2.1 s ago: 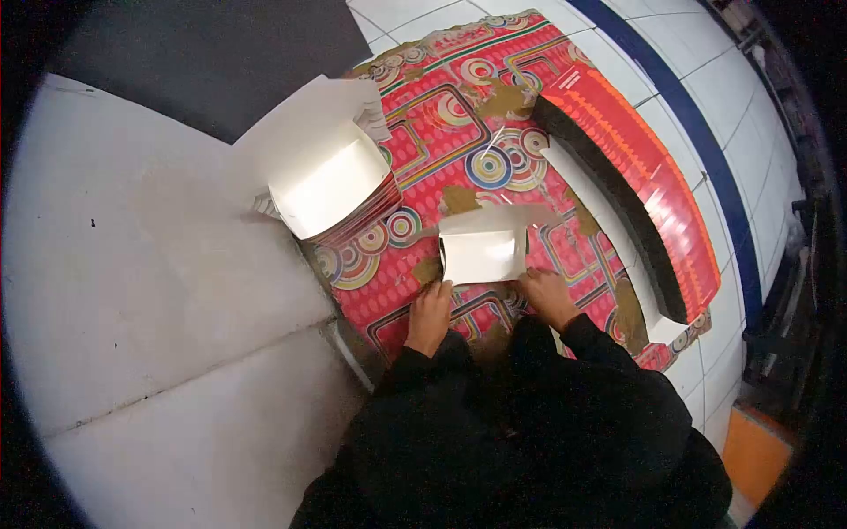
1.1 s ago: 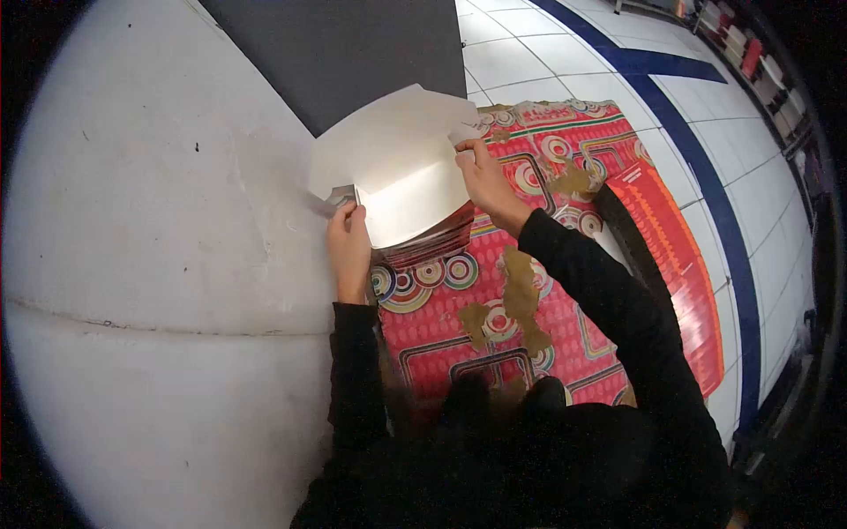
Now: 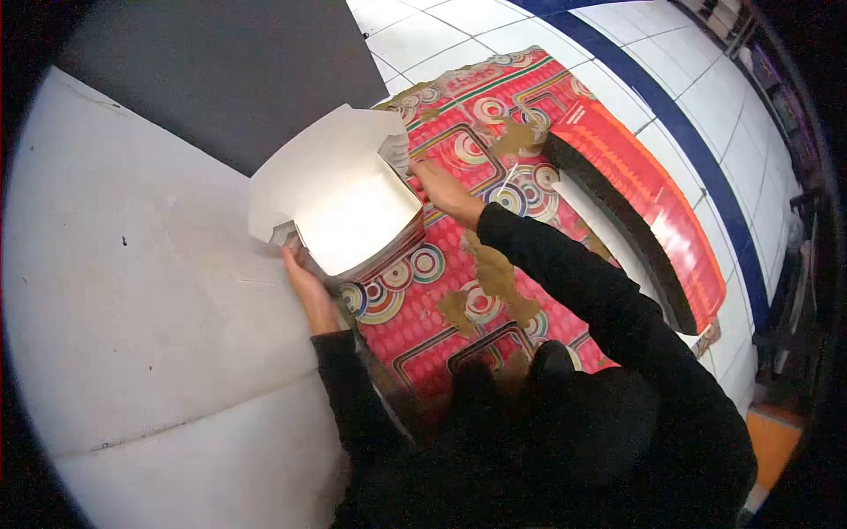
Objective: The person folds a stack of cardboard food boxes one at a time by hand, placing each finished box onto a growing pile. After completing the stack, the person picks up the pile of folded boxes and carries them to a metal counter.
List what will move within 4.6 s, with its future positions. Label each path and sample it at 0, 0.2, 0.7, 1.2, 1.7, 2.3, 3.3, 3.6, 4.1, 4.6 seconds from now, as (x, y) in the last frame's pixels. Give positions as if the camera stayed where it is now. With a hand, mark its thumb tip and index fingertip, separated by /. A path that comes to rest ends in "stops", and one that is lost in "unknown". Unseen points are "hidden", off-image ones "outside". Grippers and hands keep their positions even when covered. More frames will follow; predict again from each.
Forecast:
single folded cardboard food box: (349, 205) (347, 208) (667, 140) (763, 383) (738, 368) (736, 358) (731, 363) (731, 362) (733, 363) (724, 370)
short stack of red food boxes: (357, 225) (354, 225) (618, 169) (730, 362) (705, 345) (702, 338) (698, 337) stops
left hand: (284, 248)/(300, 236) (314, 256)/(339, 245) (579, 134)/(574, 137) (773, 333)/(757, 340) (743, 323)/(728, 316) (732, 318)/(724, 309) (726, 316)/(723, 307) stops
right hand: (404, 165)/(400, 170) (416, 198)/(401, 195) (653, 301)/(706, 236) (722, 369)/(720, 397) (712, 352)/(702, 372) (710, 345)/(695, 363) (685, 334)/(688, 342) (684, 333)/(684, 342) (680, 334)/(686, 339) (684, 330)/(681, 347)

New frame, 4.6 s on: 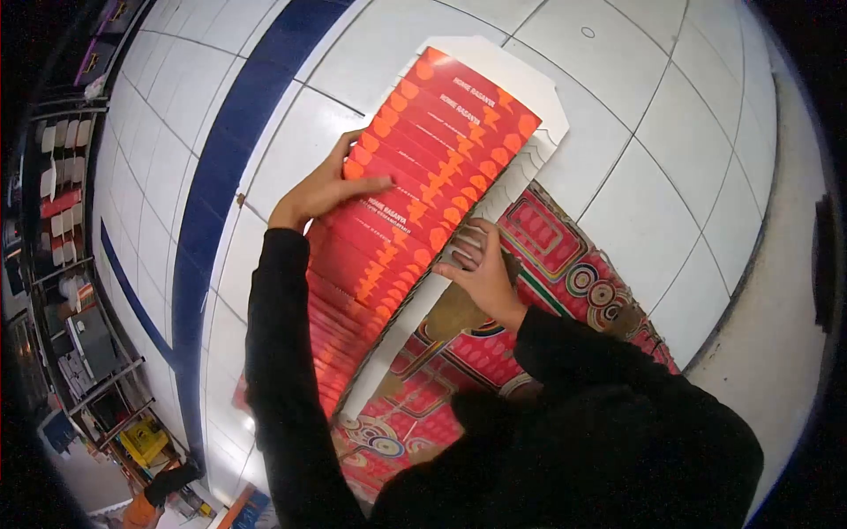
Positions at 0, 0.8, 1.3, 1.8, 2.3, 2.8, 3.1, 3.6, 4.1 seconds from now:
long stack of red food boxes: (347, 302) (345, 297) (343, 309) (241, 378) (98, 422) (96, 421) (101, 421) (118, 435) (126, 434)
left hand: (392, 184)/(372, 134) (288, 422)/(263, 425) (298, 432)/(297, 426) (240, 481)/(249, 468) (180, 495)/(187, 481) (185, 484)/(188, 469) (127, 450)/(133, 430) (92, 425)/(98, 409) (88, 445)/(82, 415)
right hand: (438, 266)/(465, 228) (426, 133)/(420, 124) (405, 151)/(395, 141) (185, 78)/(239, 68) unknown

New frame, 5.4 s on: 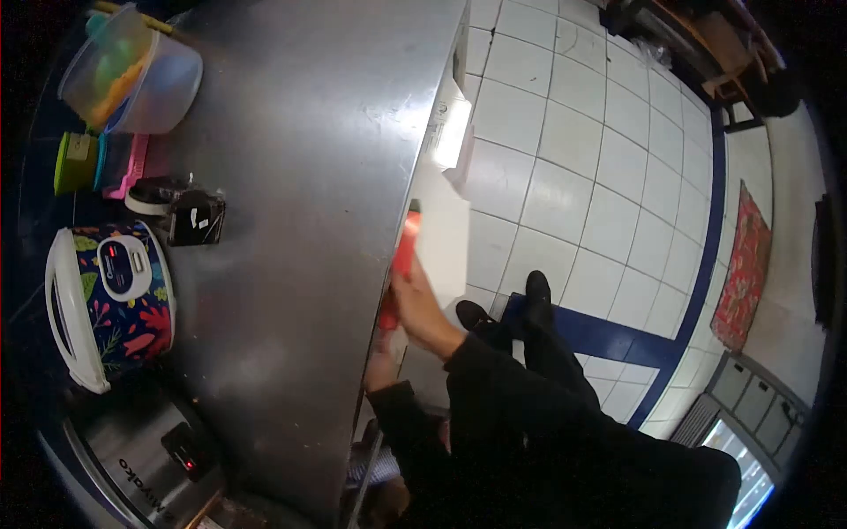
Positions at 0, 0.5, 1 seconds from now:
long stack of red food boxes: (417, 258) (396, 255) (382, 251)
left hand: (339, 331)/(351, 315) (320, 334)/(324, 322) (429, 378)/(403, 373)
right hand: (385, 267)/(389, 247) (335, 311)/(344, 268) (549, 378)/(540, 363)

